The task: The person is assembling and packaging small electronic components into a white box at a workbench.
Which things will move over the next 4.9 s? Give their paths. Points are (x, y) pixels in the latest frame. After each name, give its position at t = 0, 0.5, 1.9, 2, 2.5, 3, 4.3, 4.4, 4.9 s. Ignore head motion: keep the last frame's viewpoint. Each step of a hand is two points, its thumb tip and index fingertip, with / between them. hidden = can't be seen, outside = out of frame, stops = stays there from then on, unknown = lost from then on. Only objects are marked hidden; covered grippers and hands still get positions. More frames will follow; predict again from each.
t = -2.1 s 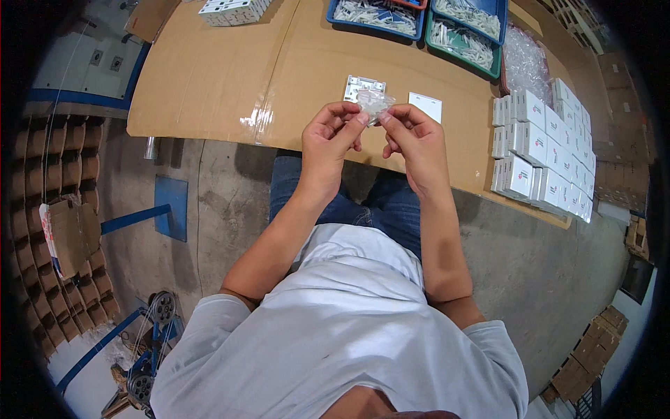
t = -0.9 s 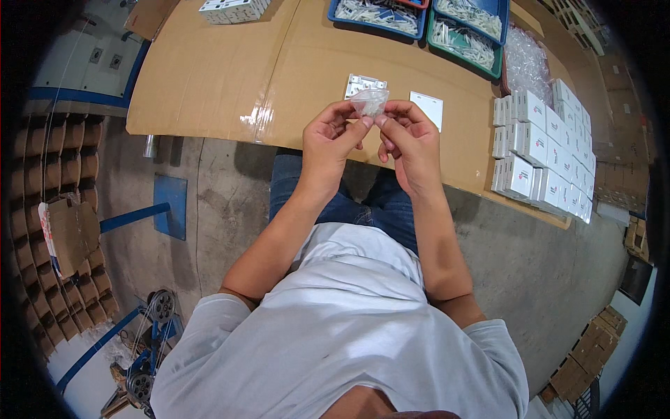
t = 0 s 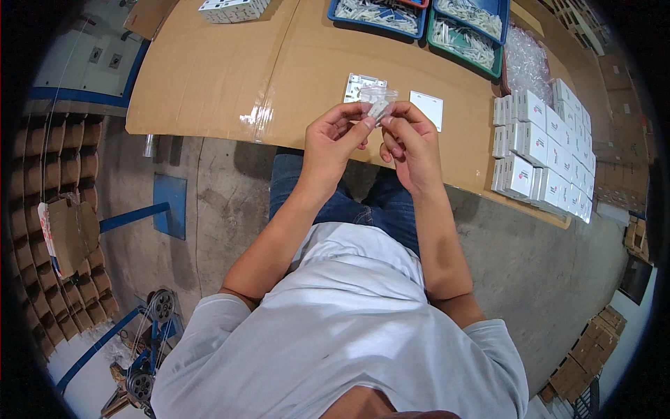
small clear plastic bag of white parts: (378, 105) (373, 106) (374, 103) (374, 102) (367, 106) (363, 112) (375, 112) (375, 113) (385, 111)
left hand: (369, 121)/(369, 109) (367, 119)/(365, 108) (361, 115)/(359, 107) (360, 114)/(358, 106) (359, 115)/(354, 108) (356, 115)/(350, 107) (367, 120)/(365, 115) (366, 121)/(365, 117) (373, 128)/(372, 117)
right hand: (388, 118)/(385, 114) (389, 114)/(384, 114) (380, 118)/(379, 110) (380, 119)/(378, 112) (371, 123)/(369, 116) (368, 121)/(370, 109) (387, 113)/(388, 101) (388, 114)/(388, 101) (397, 111)/(398, 99)

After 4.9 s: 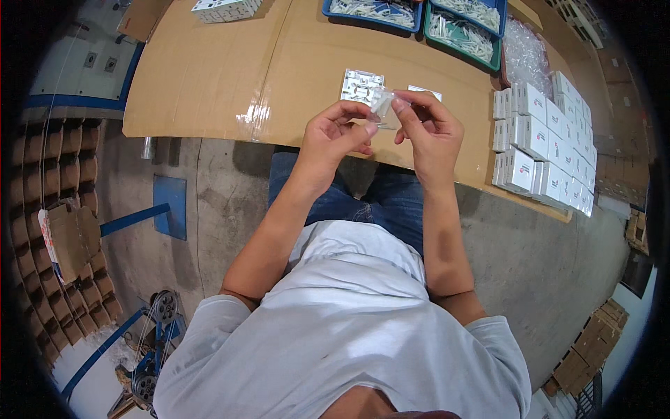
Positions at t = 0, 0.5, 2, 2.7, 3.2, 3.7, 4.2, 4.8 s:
small clear plastic bag of white parts: (382, 107) (386, 107) (377, 113) (380, 116) (378, 117) (377, 119) (376, 119) (382, 117)

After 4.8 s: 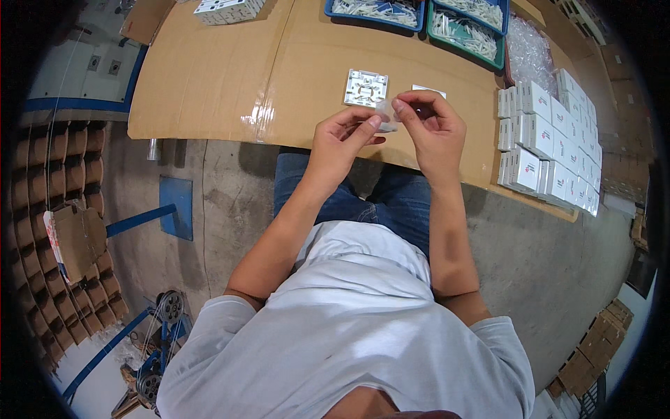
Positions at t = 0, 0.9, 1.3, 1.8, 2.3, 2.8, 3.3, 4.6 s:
small clear plastic bag of white parts: (385, 117) (379, 116) (382, 119) (387, 123) (394, 127) (396, 135) (393, 139) (381, 153)
left hand: (374, 117)/(380, 116) (383, 129)/(380, 109) (385, 129)/(384, 113) (389, 135)/(391, 118) (390, 135)/(394, 117) (395, 151)/(398, 121) (401, 144)/(406, 135) (378, 138)/(399, 146)
right hand: (398, 106)/(401, 98) (400, 112)/(401, 108) (406, 114)/(402, 109) (412, 121)/(408, 122) (414, 128)/(409, 128) (411, 138)/(401, 129) (406, 135)/(406, 138) (498, 28)/(498, 24)

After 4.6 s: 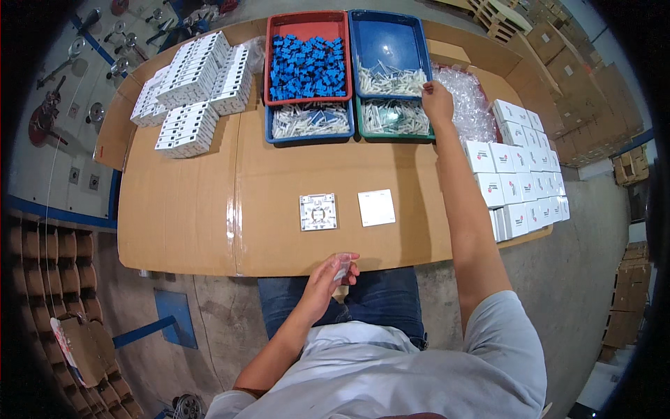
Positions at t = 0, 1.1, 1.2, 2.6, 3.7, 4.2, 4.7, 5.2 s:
small clear plastic bag of white parts: (341, 269) (324, 260) (324, 259) (362, 304) (368, 272) (358, 261) (345, 251) (344, 252)
left hand: (335, 259)/(356, 257) (312, 248)/(337, 243) (312, 248)/(338, 241) (347, 283)/(383, 289) (356, 266)/(385, 262) (346, 259)/(374, 258) (338, 250)/(338, 239) (334, 246)/(336, 236)
right hand: (424, 91)/(424, 87) (421, 110)/(422, 106) (424, 117)/(424, 113) (377, 297)/(376, 288) (386, 278)/(381, 267) (375, 263)/(374, 253) (361, 249)/(359, 229) (360, 243)/(356, 237)

